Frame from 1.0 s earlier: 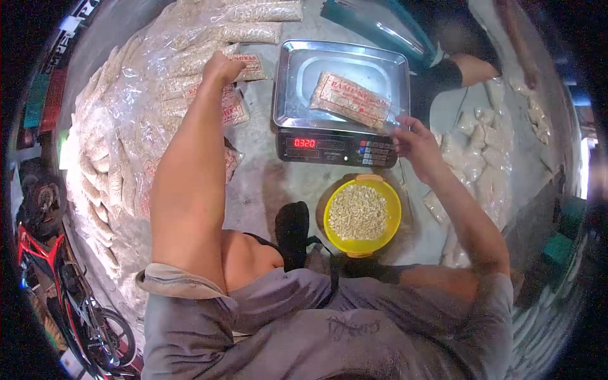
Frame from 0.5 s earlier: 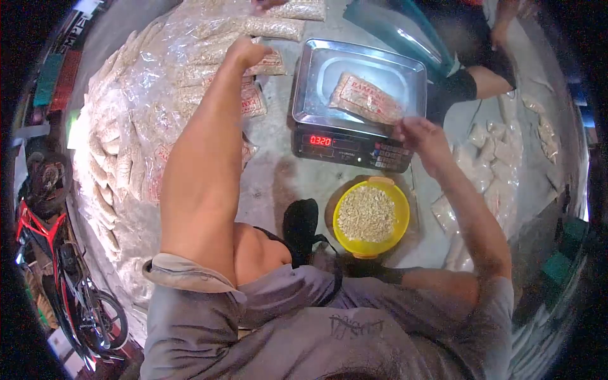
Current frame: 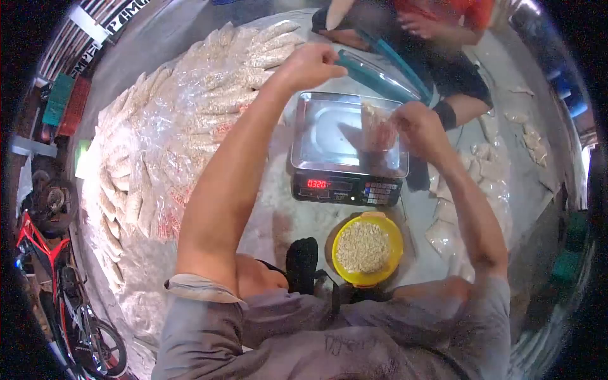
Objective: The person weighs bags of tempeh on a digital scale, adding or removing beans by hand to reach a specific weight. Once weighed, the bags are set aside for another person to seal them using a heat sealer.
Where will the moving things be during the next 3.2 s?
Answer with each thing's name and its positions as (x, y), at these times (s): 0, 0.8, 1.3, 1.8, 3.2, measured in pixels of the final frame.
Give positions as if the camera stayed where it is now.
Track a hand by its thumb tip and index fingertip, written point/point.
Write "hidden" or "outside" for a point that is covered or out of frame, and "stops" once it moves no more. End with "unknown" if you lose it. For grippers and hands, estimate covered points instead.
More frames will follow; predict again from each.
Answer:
clear tempeh bag with red label: hidden hidden (482, 200) (482, 200) (500, 201)
left hand: (346, 74)/(335, 54) (224, 224)/(224, 222) (201, 231)/(206, 215) (207, 132)/(216, 105) (247, 121)/(243, 120)
right hand: (399, 122)/(401, 119) (420, 151)/(414, 128) (489, 209)/(492, 202) (491, 238)/(495, 242) (528, 185)/(527, 188)

